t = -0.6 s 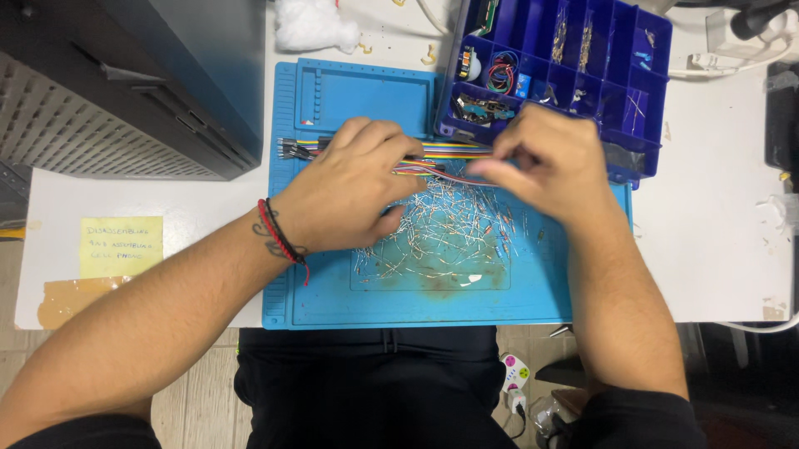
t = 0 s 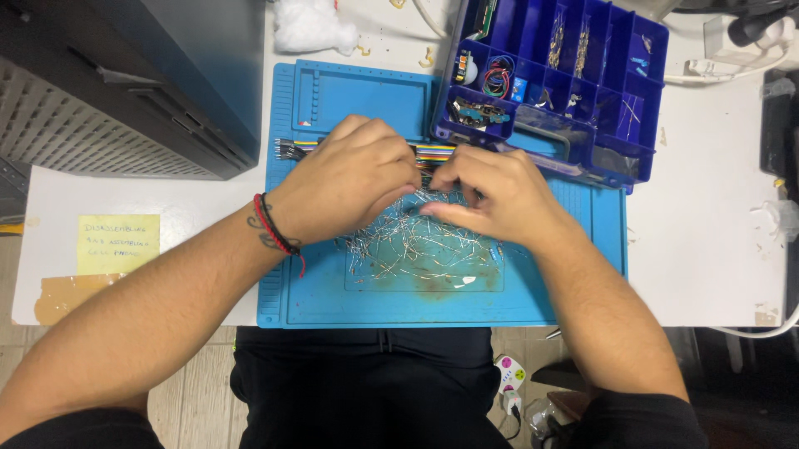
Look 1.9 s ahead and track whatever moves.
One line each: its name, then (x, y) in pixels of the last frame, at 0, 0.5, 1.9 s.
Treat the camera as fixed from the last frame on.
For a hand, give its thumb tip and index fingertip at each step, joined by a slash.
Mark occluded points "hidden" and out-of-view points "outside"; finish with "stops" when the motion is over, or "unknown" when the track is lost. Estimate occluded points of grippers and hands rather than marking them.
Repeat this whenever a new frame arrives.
left hand: (415, 192)/(412, 186) (428, 186)/(429, 170) (417, 174)/(430, 171)
right hand: (422, 209)/(440, 189) (436, 178)/(439, 181) (447, 178)/(460, 164)

